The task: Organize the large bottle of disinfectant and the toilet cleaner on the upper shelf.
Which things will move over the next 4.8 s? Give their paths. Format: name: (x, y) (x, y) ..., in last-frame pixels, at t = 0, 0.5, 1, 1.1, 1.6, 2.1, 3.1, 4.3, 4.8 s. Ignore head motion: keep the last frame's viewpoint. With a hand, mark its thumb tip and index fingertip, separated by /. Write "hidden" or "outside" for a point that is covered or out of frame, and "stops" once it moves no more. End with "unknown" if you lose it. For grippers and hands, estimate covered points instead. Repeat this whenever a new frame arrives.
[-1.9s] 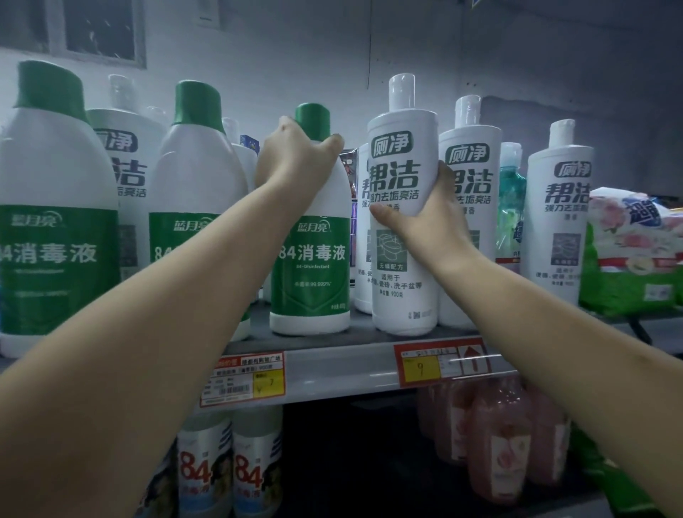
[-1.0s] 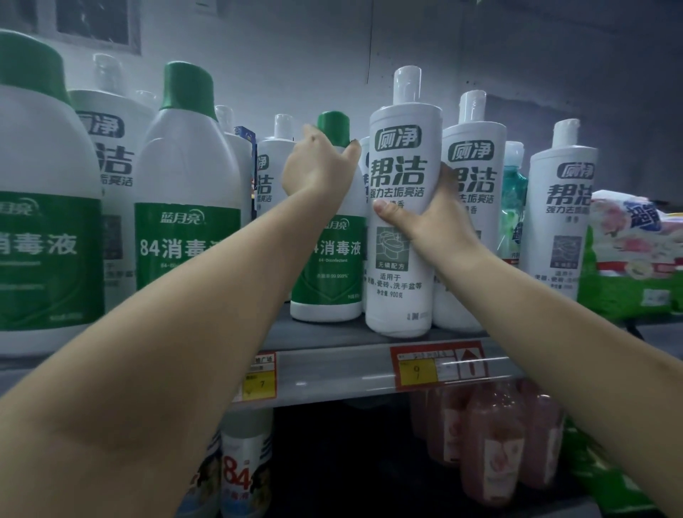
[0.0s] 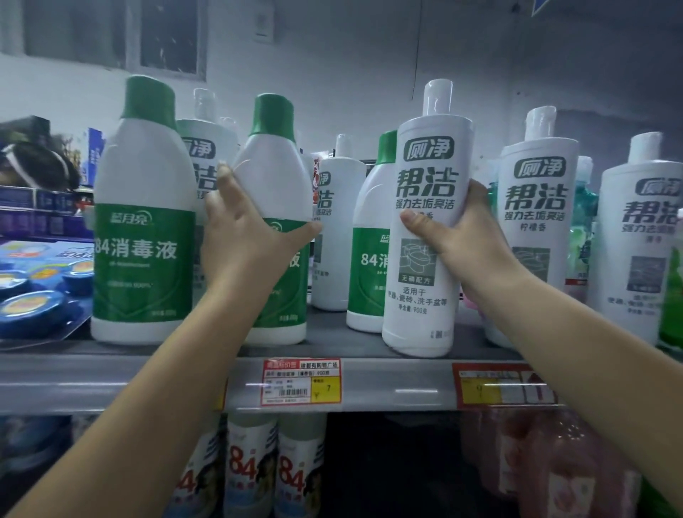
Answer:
green-capped 84 disinfectant bottle: (269, 222) (260, 179) (231, 149) (231, 149) (234, 165) (287, 164) outside (540, 225) (521, 244)
white toilet cleaner bottle, green print: (428, 226) (379, 222) (299, 221) (293, 221) (286, 226) (275, 220) stops
white toilet cleaner bottle, green print: (534, 233) (534, 233) (534, 233) (534, 233) (534, 233) (534, 233) (534, 233) (410, 217) (323, 222)
left hand: (319, 219)/(222, 158) (309, 184)/(216, 120) (284, 146)/(181, 72) (284, 152)/(183, 76) (284, 169)/(187, 91) (342, 168)/(246, 99) (536, 206)/(499, 173) (446, 241)/(395, 205) (365, 229)/(312, 200)
right hand: (397, 210)/(432, 186) (351, 205)/(391, 174) (279, 205)/(310, 180) (274, 211)/(301, 185) (262, 212)/(289, 179) (328, 210)/(311, 179) (645, 248)/(658, 199) (520, 268)/(530, 237) (511, 289)/(509, 259)

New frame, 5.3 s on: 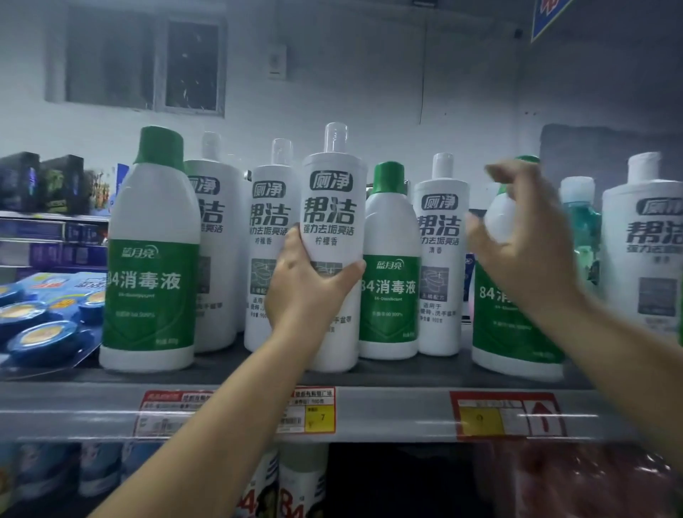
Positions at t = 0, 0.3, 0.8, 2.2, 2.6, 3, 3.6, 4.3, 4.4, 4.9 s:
green-capped 84 disinfectant bottle: (390, 265) (391, 264) (407, 256) (367, 256) (434, 262) (467, 268) (466, 269) (465, 272) (466, 273) (462, 282)
white toilet cleaner bottle, green print: (332, 254) (333, 254) (334, 251) (351, 258) stops
white toilet cleaner bottle, purple print: (440, 260) (440, 260) (440, 260) (440, 260) (440, 260) (440, 260) (425, 233) (408, 218) (411, 203) (425, 131)
left hand: (365, 259)/(302, 224) (365, 269)/(298, 223) (360, 297)/(312, 261) (363, 280)/(343, 269) (434, 282)/(405, 274) (473, 284)/(442, 274) (471, 280)/(445, 270) (470, 281)/(449, 264) (473, 283)/(452, 265) (471, 283)/(454, 266)
right hand: (465, 211)/(485, 169) (370, 189)/(400, 151) (390, 173)/(425, 156) (349, 140)/(377, 139) (415, 150)/(446, 143) (443, 157)/(470, 129) (424, 171)/(436, 163) (399, 118)/(419, 117) (403, 96)/(423, 95) outside

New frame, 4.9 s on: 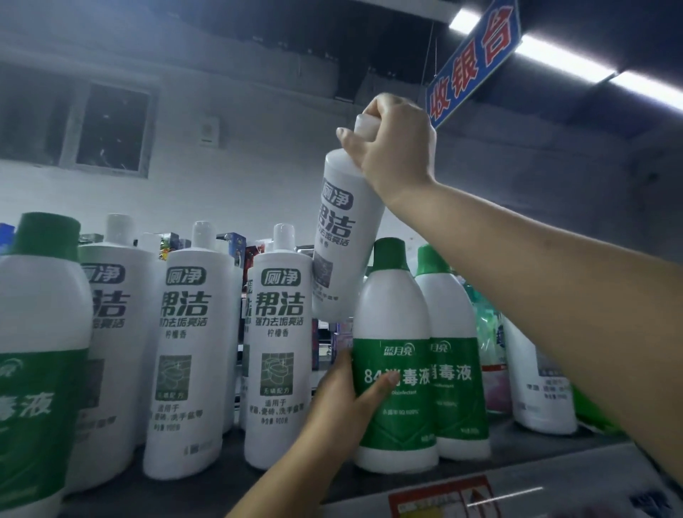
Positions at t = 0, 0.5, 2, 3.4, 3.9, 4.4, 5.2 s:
green-capped 84 disinfectant bottle: (37, 368) (37, 368) (37, 368) (22, 368) (85, 245) (432, 283) (525, 318)
white toilet cleaner bottle, purple print: (346, 226) hidden (210, 327) (164, 352) stops
white toilet cleaner bottle, purple print: (539, 358) (539, 358) (539, 358) (539, 358) (539, 358) (539, 358) (539, 336)

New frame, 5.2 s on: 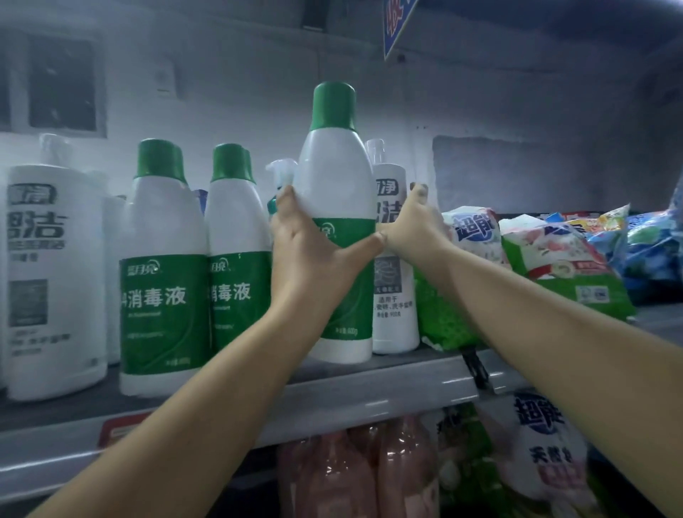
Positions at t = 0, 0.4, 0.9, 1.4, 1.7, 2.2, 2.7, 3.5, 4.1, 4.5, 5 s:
green-capped 84 disinfectant bottle: (333, 226) (331, 249) (324, 262) (328, 258) stops
white toilet cleaner bottle, purple print: (392, 253) (389, 252) (391, 244) (399, 173) (298, 168) (16, 176) outside outside outside outside outside
left hand: (386, 231)/(293, 174) (378, 247)/(296, 199) (373, 252)/(284, 219) (389, 218)/(353, 175) (350, 244)/(261, 162) (100, 248)/outside (20, 286)/outside outside outside outside outside
right hand: (371, 222)/(400, 200) (363, 222)/(397, 193) (361, 211)/(404, 170) (358, 133)/(417, 81) (259, 127)/(320, 69) outside/(58, 47) outside/(21, 137) outside/(16, 143) outside outside outside

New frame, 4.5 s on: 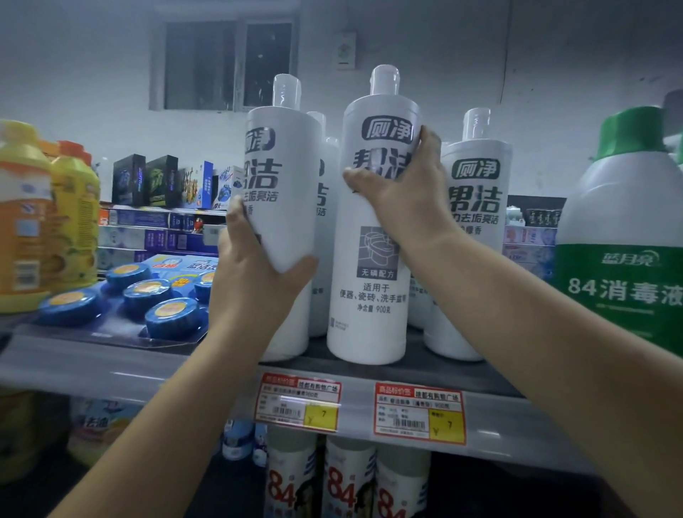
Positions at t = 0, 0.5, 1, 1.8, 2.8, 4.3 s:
green-capped 84 disinfectant bottle: (624, 256) (624, 256) (624, 256) (673, 263) outside (530, 255)
green-capped 84 disinfectant bottle: outside outside outside outside outside (633, 259)
white toilet cleaner bottle, purple print: (375, 222) (374, 233) stops
left hand: (312, 253)/(242, 189) (315, 252)/(234, 190) (452, 243)/(430, 169) outside/(631, 271) outside/(652, 236) (550, 256)/(476, 240)
right hand: (341, 166)/(399, 131) (335, 184)/(405, 138) (438, 152)/(473, 98) (631, 129)/(641, 97) outside (620, 163)/(657, 126)

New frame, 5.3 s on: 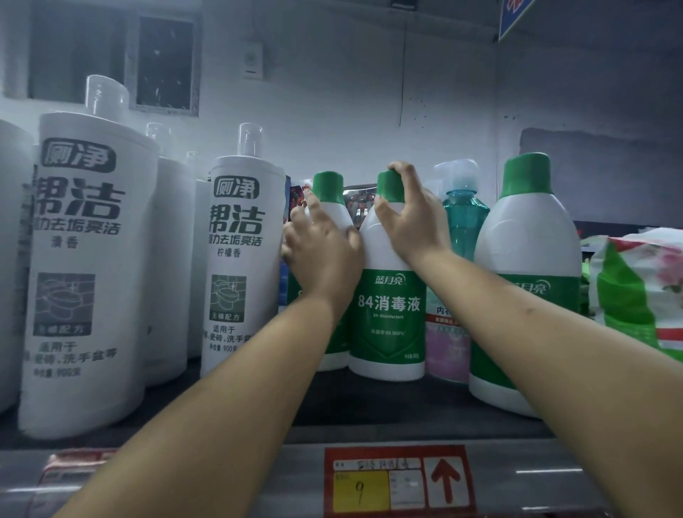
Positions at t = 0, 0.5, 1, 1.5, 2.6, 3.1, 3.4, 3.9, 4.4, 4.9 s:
green-capped 84 disinfectant bottle: (324, 272) (319, 272) (321, 272) (310, 267) stops
green-capped 84 disinfectant bottle: (526, 286) (526, 286) (526, 286) (529, 287) (370, 277) stops
white toilet cleaner bottle, green print: (242, 262) (242, 262) (242, 262) (242, 262) (242, 262) (242, 262) (239, 264) (216, 258) (213, 256) (174, 277)
left hand: (348, 222)/(302, 189) (342, 226)/(292, 196) (343, 232)/(288, 202) (444, 252)/(441, 212) (364, 286)/(338, 261) (243, 318)/(214, 259) (245, 328)/(190, 261) (238, 337)/(196, 266) (229, 341)/(206, 272) (165, 403)/(166, 345)
right hand: (380, 196)/(389, 170) (375, 198)/(383, 174) (356, 225)/(397, 161) (490, 233)/(545, 169) (365, 321)/(379, 264) (244, 323)/(250, 255) (232, 325)/(262, 259) (229, 337)/(241, 275) (212, 326)/(235, 282) (195, 403)/(197, 331)

